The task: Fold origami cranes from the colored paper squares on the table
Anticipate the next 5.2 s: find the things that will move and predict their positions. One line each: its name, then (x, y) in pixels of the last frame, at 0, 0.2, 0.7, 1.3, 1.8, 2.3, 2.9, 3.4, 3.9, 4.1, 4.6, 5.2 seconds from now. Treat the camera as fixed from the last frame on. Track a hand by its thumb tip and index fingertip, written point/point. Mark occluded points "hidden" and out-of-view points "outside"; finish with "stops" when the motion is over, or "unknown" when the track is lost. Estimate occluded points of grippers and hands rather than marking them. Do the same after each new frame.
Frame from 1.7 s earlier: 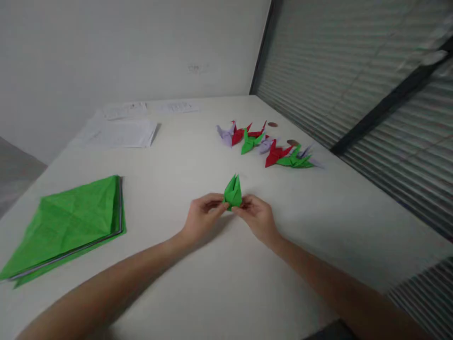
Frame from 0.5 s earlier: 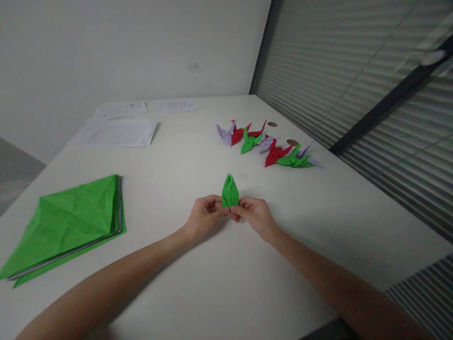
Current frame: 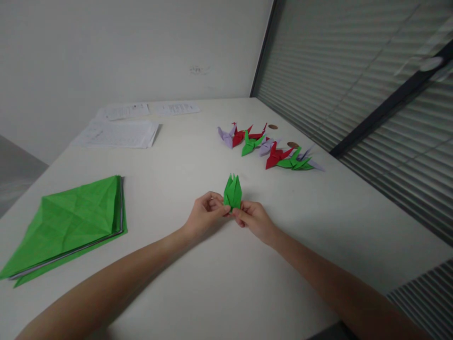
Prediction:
green origami crane: (233, 195) (233, 195) (232, 196) (231, 196) (231, 195) (231, 197) (231, 198) (227, 207) (229, 210) (225, 216) (225, 217) (233, 197)
left hand: (232, 207)/(226, 205) (231, 208)/(227, 212) (233, 210)/(229, 214) (233, 208)/(238, 205) (231, 207)/(232, 204) (231, 212)/(231, 210) (234, 211)/(227, 207) (232, 209)/(226, 208) (234, 211)/(229, 211) (232, 206)/(227, 212) (227, 201)/(225, 208) (236, 213)/(233, 198)
right hand: (232, 210)/(237, 218) (233, 208)/(235, 216) (231, 209)/(238, 215) (231, 210)/(236, 207) (232, 209)/(236, 206) (234, 206)/(235, 206) (233, 207)/(240, 190) (230, 214)/(231, 198) (229, 218)/(235, 218) (226, 223)/(235, 223) (225, 225)/(236, 225) (232, 213)/(230, 207)

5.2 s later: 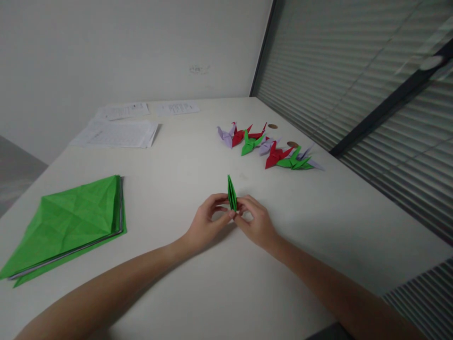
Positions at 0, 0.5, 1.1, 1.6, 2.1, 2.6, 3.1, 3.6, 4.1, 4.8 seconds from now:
green origami crane: (232, 196) (229, 197) (230, 199) (231, 201) (230, 203) (231, 204) (231, 205) (231, 206) (231, 209) (234, 200)
left hand: (235, 213)/(232, 198) (231, 210)/(220, 193) (232, 211)/(229, 204) (230, 208)/(228, 206) (232, 209)/(226, 202) (231, 208)/(226, 201) (232, 210)/(222, 189) (232, 212)/(229, 203) (232, 213)/(226, 214) (237, 217)/(236, 204)
right hand: (231, 213)/(229, 206) (234, 207)/(237, 194) (233, 210)/(237, 208) (235, 209)/(234, 206) (235, 209)/(233, 208) (232, 209)/(239, 196) (232, 207)/(235, 208) (230, 211)/(235, 215) stops

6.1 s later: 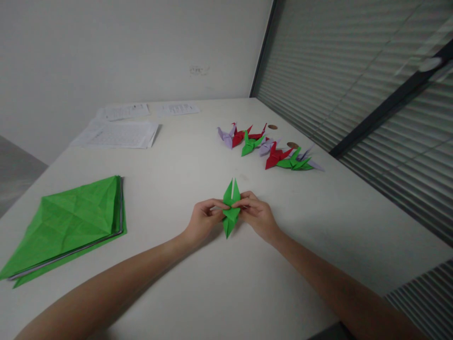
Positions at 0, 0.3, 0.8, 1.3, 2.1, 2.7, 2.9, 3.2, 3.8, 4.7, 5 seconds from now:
green origami crane: (231, 207) (232, 207) (231, 205) (230, 206) (231, 209) (224, 225) (223, 231) (224, 239) (224, 239) (221, 233) (222, 232)
left hand: (232, 213)/(228, 209) (227, 206)/(226, 208) (231, 212)/(222, 190) (232, 211)/(227, 206) (233, 213)/(227, 215) (228, 203)/(224, 206) (232, 211)/(227, 212) (237, 221)/(230, 222) (241, 220)/(233, 222) (239, 212)/(234, 218) (236, 212)/(233, 216)
right hand: (235, 212)/(233, 207) (236, 211)/(229, 208) (233, 211)/(240, 194) (231, 210)/(237, 213) (231, 211)/(240, 216) (227, 227)/(236, 228) (236, 210)/(236, 215) (235, 220)/(234, 214) (241, 216)/(240, 216) (240, 215)/(238, 219) (238, 214)/(240, 219)

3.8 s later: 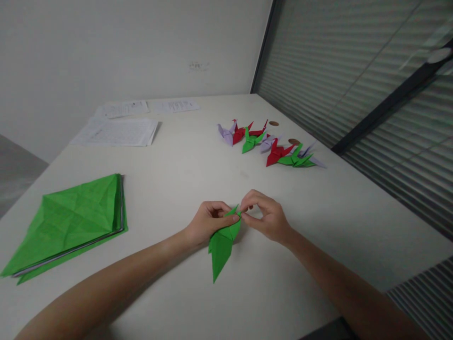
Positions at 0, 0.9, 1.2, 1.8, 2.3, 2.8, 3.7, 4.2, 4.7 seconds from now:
green origami crane: (224, 236) (222, 231) (223, 229) (222, 227) (222, 228) (221, 227) (228, 223) (236, 195) (229, 199)
left hand: (242, 217)/(233, 219) (239, 209)/(234, 215) (237, 209)/(233, 213) (235, 208)/(233, 210) (236, 208)/(233, 213) (236, 209)/(233, 214) (235, 210)/(230, 196) (238, 211)/(232, 205) (232, 204)/(226, 205)
right hand: (241, 213)/(241, 213) (241, 212)/(239, 217) (239, 211)/(241, 217) (236, 208)/(238, 212) (236, 209)/(240, 213) (236, 211)/(239, 214) (245, 203)/(246, 209) (248, 209)/(249, 212) (254, 191)/(250, 198)

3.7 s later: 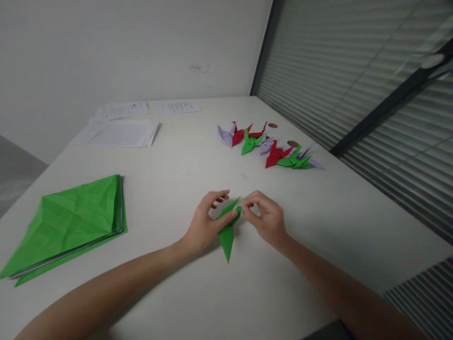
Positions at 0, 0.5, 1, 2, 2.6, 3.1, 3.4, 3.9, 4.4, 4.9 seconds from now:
green origami crane: (227, 225) (236, 196) (229, 200) (237, 209) (239, 211) (239, 209) (237, 209) (235, 205) (239, 207) (240, 211)
left hand: (235, 212)/(229, 197) (238, 212)/(232, 206) (232, 205)/(226, 206) (237, 215)/(233, 223) stops
right hand: (244, 205)/(246, 211) (248, 211)/(248, 213) (253, 193)/(249, 199) (237, 201)/(237, 207) (241, 200)/(241, 205) (245, 195)/(243, 201) (243, 196)/(243, 206) (242, 197)/(242, 202) (245, 193)/(245, 203) (241, 196)/(243, 204)

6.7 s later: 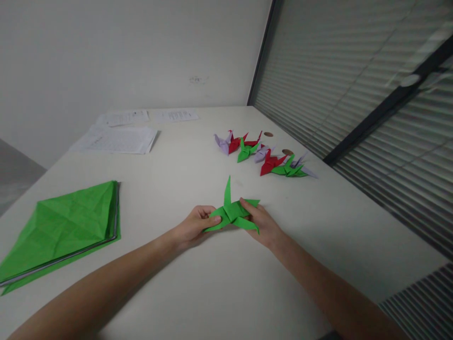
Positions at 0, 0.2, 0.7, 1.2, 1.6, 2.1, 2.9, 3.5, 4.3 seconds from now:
green origami crane: (233, 213) (233, 213) (235, 199) (228, 205) (237, 222) (238, 198) (223, 202) (237, 178) (239, 152)
left hand: (223, 219)/(219, 223) (222, 217)/(219, 223) (214, 201)/(216, 196) (213, 209)/(219, 204) (222, 238)/(233, 234) (212, 199)/(215, 198) (203, 197)/(204, 199) (200, 193)/(202, 194) (201, 195)/(203, 197)
right hand: (239, 198)/(238, 207) (239, 199)/(240, 207) (245, 193)/(248, 199) (236, 211)/(238, 188) (234, 211)/(228, 212) (250, 198)/(246, 194) (246, 210)/(237, 209) (250, 171)/(245, 168) (235, 167)/(233, 165)

